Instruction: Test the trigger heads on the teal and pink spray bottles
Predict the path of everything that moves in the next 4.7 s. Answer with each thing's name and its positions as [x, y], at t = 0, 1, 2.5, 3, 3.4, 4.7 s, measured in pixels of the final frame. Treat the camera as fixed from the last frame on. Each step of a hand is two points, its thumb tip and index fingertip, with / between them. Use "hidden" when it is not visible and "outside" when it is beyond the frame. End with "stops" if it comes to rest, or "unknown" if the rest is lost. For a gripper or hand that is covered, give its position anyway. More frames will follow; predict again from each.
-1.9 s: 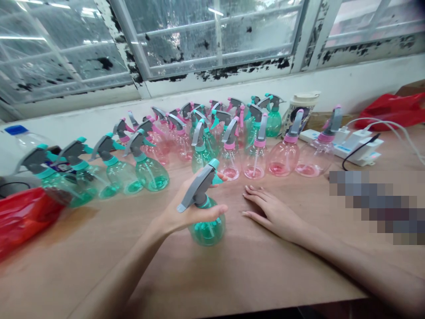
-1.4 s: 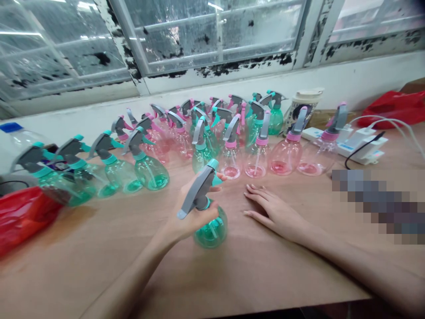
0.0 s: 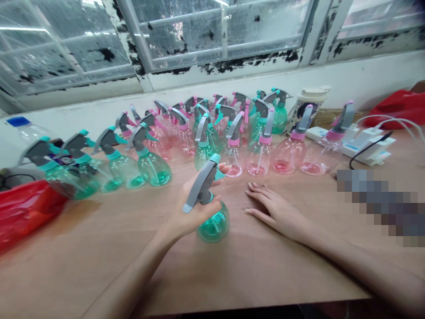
teal spray bottle with grey trigger head: [210, 206] [208, 205] [207, 211] [208, 208] [207, 208] [177, 168]
left hand: [222, 196]/[228, 158] [224, 191]/[226, 164] [218, 192]/[219, 188] [221, 192]/[218, 168] [222, 198]/[209, 178] [184, 164]/[171, 158]
right hand: [249, 210]/[244, 194] [249, 211]/[245, 194] [248, 211]/[246, 194] [249, 211]/[245, 194] [248, 211]/[245, 194] [212, 165]/[213, 158]

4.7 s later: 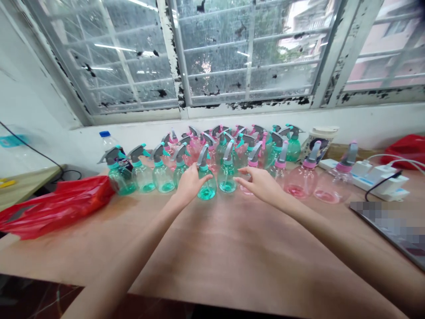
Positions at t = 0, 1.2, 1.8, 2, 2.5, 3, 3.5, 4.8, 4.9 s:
teal spray bottle with grey trigger head: [205, 177] [208, 167] stops
teal spray bottle with grey trigger head: [227, 170] [231, 188] [251, 226] [253, 225] [248, 217] [248, 213] stops
left hand: [211, 175]/[202, 169] [209, 184]/[199, 173] [263, 212]/[254, 192] [258, 214]/[261, 193] [253, 209]/[256, 185] [255, 206]/[258, 193] [256, 209]/[262, 190] [255, 209]/[267, 194] [253, 208]/[262, 198]
right hand: [236, 178]/[236, 172] [226, 196]/[233, 180] [251, 256]/[249, 219] [265, 234]/[256, 206] [267, 222]/[260, 208] stops

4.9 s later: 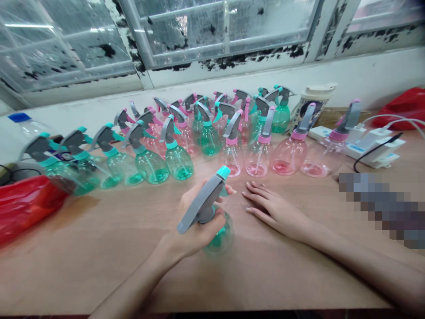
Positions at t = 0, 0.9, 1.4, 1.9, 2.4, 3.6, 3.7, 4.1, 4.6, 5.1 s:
teal spray bottle with grey trigger head: [212, 219] [212, 214] [211, 210] [206, 204] stops
left hand: [222, 208]/[235, 194] [218, 200]/[219, 180] [218, 199]/[220, 174] [216, 195]/[226, 170] [215, 196]/[226, 174] [215, 192]/[222, 179] [215, 192]/[220, 183] [218, 188]/[217, 167] [220, 188]/[219, 164] [220, 187]/[222, 168]

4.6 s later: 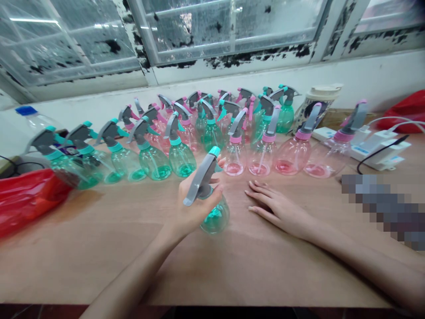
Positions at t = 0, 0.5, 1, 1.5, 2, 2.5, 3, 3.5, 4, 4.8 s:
teal spray bottle with grey trigger head: [211, 198] [211, 198] [210, 200] [211, 201] [205, 199] [201, 190] [201, 157] [203, 150] [204, 145] [204, 145]
pink spray bottle with grey trigger head: [234, 149] [234, 149] [234, 149] [234, 149] [234, 149] [234, 149] [234, 149] [232, 149] [233, 150] [222, 195]
left hand: [223, 185]/[223, 161] [223, 184]/[226, 165] [223, 183]/[224, 167] [225, 186]/[212, 166] [219, 199]/[205, 170] [204, 199]/[194, 185] [206, 164]/[194, 153] [207, 156]/[197, 138] [198, 171]/[188, 149] [231, 202]/[218, 168]
right hand: [252, 209]/[245, 193] [252, 209]/[245, 193] [252, 209]/[243, 194] [251, 209]/[243, 193] [250, 208]/[243, 191] [252, 206]/[244, 192] [239, 161]/[241, 145] [226, 149]/[239, 133] [227, 152]/[235, 146] [225, 204]/[227, 191]

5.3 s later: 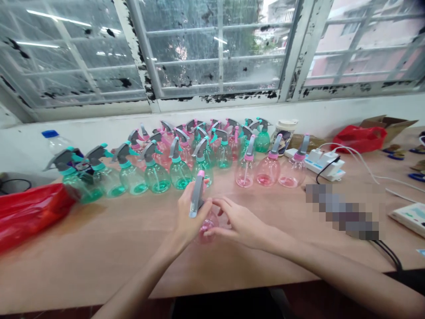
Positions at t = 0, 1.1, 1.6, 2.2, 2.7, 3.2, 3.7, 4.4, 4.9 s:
pink spray bottle with grey trigger head: [204, 213] [206, 196] stops
left hand: [210, 198]/[208, 183] [211, 185]/[212, 178] [210, 186]/[212, 171] [210, 186]/[213, 169] [212, 186]/[216, 175] [212, 187]/[214, 171] [212, 186]/[214, 170] [211, 185]/[212, 182] [213, 187]/[213, 168]
right hand: [208, 233]/[207, 205] [235, 210]/[229, 199] stops

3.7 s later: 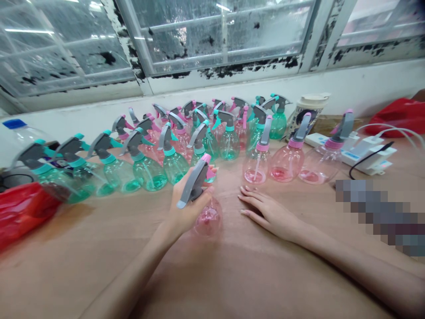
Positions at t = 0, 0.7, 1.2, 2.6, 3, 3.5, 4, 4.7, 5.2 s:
pink spray bottle with grey trigger head: [203, 202] [203, 202] [203, 203] [203, 203] [203, 203] [203, 202] [202, 203] [207, 204] [226, 205]
left hand: [213, 187]/[215, 166] [211, 187]/[213, 183] [213, 189]/[214, 163] [210, 188]/[213, 179] [210, 188]/[212, 174] [211, 188]/[212, 174] [210, 193]/[220, 173] [215, 187]/[218, 169] [244, 189]/[237, 168]

